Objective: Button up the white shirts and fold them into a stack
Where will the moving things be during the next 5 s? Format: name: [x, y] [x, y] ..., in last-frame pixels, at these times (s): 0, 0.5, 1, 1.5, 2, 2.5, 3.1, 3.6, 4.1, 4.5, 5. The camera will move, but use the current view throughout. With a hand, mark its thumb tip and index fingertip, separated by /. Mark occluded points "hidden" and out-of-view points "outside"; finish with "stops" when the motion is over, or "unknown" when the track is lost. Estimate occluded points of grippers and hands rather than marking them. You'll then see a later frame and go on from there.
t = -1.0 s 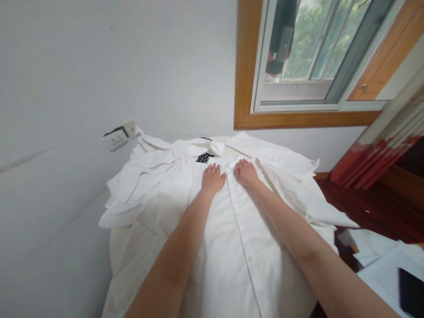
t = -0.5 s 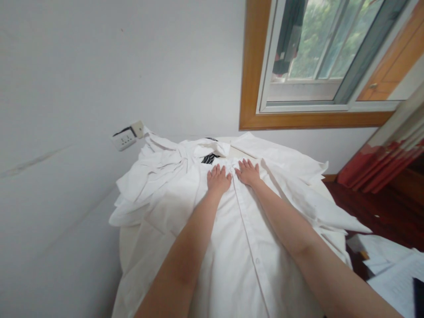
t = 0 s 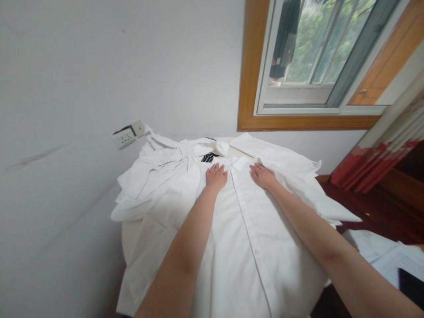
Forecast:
white long-sleeved button-up shirt: [241, 237] [241, 238] [240, 236] [241, 237] [242, 240] [243, 241] [246, 244] [242, 238] stops
left hand: [226, 172]/[223, 166] [230, 174]/[224, 166] [230, 170]/[224, 165] [228, 172]/[225, 166] [219, 176]/[218, 171] [173, 194]/[165, 202] [211, 175]/[209, 176] [216, 174]/[219, 173] [198, 173]/[203, 172] [193, 167]/[195, 171] [193, 166]/[198, 166]
right hand: [253, 172]/[251, 166] [235, 181]/[234, 176] [234, 183]/[231, 177] [235, 184]/[232, 177] [234, 185]/[234, 176] [235, 185]/[235, 178] [235, 185]/[235, 178] [239, 183]/[235, 178] [221, 196]/[214, 183] [230, 197]/[225, 192] [240, 193]/[229, 191]

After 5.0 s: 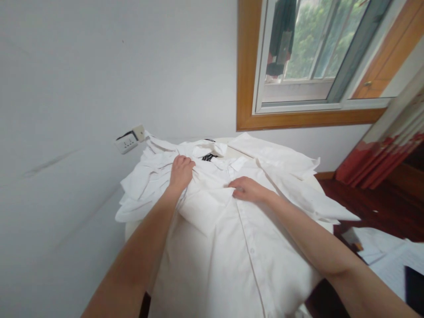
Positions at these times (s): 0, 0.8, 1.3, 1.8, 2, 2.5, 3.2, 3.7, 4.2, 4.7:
white long-sleeved button-up shirt: [238, 235] [238, 238] [240, 236] [239, 240] [239, 241] [240, 245] [241, 240] [240, 242] [239, 239] [240, 238]
left hand: [191, 168]/[196, 168] [194, 173]/[197, 165] [193, 175]/[196, 172] [194, 174]/[196, 171] [193, 175]/[195, 172] [194, 175]/[197, 172] [191, 174]/[196, 169] [193, 173]/[188, 170] [191, 173]/[187, 177] [193, 167]/[188, 169]
right hand: [237, 193]/[226, 191] [210, 211]/[213, 209] [264, 205]/[260, 205] [296, 204]/[289, 199] [320, 203]/[312, 196] [296, 245]/[299, 251] unknown

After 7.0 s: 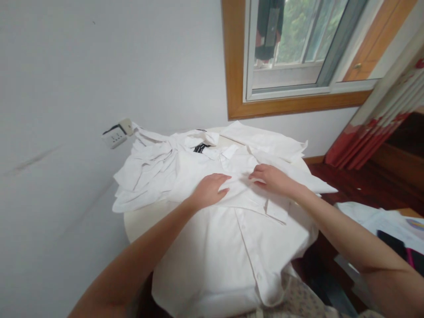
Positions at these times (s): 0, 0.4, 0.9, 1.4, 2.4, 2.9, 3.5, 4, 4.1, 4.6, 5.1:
left hand: [225, 190]/[227, 178] [241, 203]/[243, 185] [262, 215]/[268, 195] [282, 219]/[296, 213] [250, 172]/[244, 166] [235, 188]/[231, 174] [213, 209]/[225, 200] [211, 193]/[217, 191] [202, 186]/[204, 189] [188, 218]/[184, 213] [186, 225]/[188, 221]
right hand: [253, 181]/[250, 178] [286, 204]/[270, 202] [314, 198]/[304, 198] [320, 194]/[296, 183] [274, 161]/[271, 171] [261, 177]/[255, 174] [256, 173]/[248, 167] [250, 160]/[247, 159] [253, 159]/[250, 158] [259, 153]/[252, 152] [258, 145]/[257, 144]

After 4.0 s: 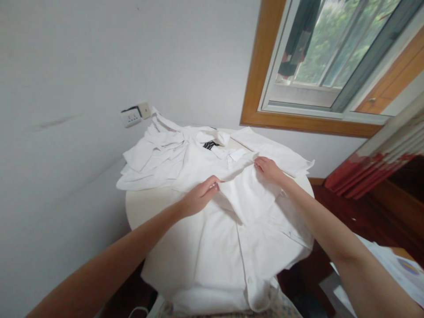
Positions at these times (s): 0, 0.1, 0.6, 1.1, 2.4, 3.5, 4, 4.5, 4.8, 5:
left hand: [218, 188]/[222, 188] [211, 180]/[211, 183] [189, 207]/[185, 202] [185, 214]/[187, 211] [183, 215]/[182, 207] [181, 215]/[184, 210] [179, 218]/[189, 206] [187, 246]/[201, 225] [217, 228]/[225, 208] [220, 233]/[229, 212]
right hand: [257, 166]/[254, 165] [260, 165]/[256, 164] [266, 162]/[260, 159] [266, 153]/[265, 153] [266, 170]/[265, 169] [259, 173]/[258, 166] [256, 164]/[261, 156] [257, 163]/[257, 158] [224, 190]/[222, 179] [224, 193]/[222, 181]

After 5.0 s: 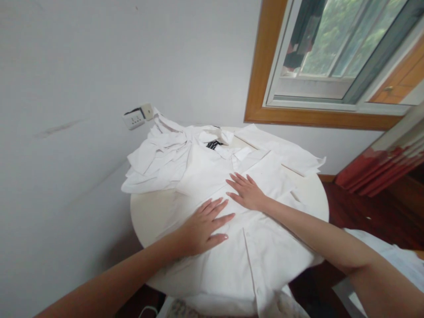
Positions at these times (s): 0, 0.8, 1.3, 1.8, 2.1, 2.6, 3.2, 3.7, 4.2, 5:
white long-sleeved button-up shirt: [238, 224] [241, 227] [240, 226] [240, 227] [239, 227] [239, 226] [236, 224] [236, 219] stops
left hand: [226, 238]/[235, 216] [222, 241]/[225, 206] [220, 241]/[224, 206] [220, 240]/[223, 209] [215, 216]/[219, 200] [203, 168]/[201, 156] [194, 155]/[195, 144] [195, 150]/[193, 141] [214, 148]/[212, 149] [219, 149]/[216, 147]
right hand: [230, 195]/[227, 182] [235, 202]/[231, 184] [251, 194]/[247, 180] [266, 175]/[264, 166] [266, 175]/[264, 166] [265, 175]/[264, 166] [272, 160]/[272, 151] unknown

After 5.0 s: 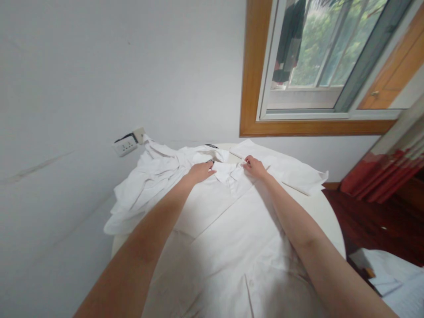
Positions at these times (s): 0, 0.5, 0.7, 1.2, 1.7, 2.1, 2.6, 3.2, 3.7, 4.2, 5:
white long-sleeved button-up shirt: [237, 249] [241, 245] [242, 232] [244, 260] [246, 273] [246, 279] [244, 265] [245, 267] [245, 269] [243, 274] [247, 267]
left hand: [215, 171]/[212, 168] [213, 159]/[210, 157] [215, 143]/[211, 139] [213, 210]/[214, 209] [207, 226]/[217, 222] [213, 204]/[221, 203] [218, 205]/[218, 191] [209, 203]/[207, 190] [229, 207]/[228, 198] [240, 242]/[251, 224] [219, 208]/[219, 194]
right hand: [244, 165]/[246, 162] [245, 157]/[244, 153] [248, 142]/[246, 139] [267, 204]/[258, 200] [272, 220]/[249, 212] [259, 209]/[247, 208] [245, 197]/[242, 186] [264, 187]/[264, 178] [264, 187]/[264, 178] [252, 197]/[246, 187] [247, 200]/[243, 189]

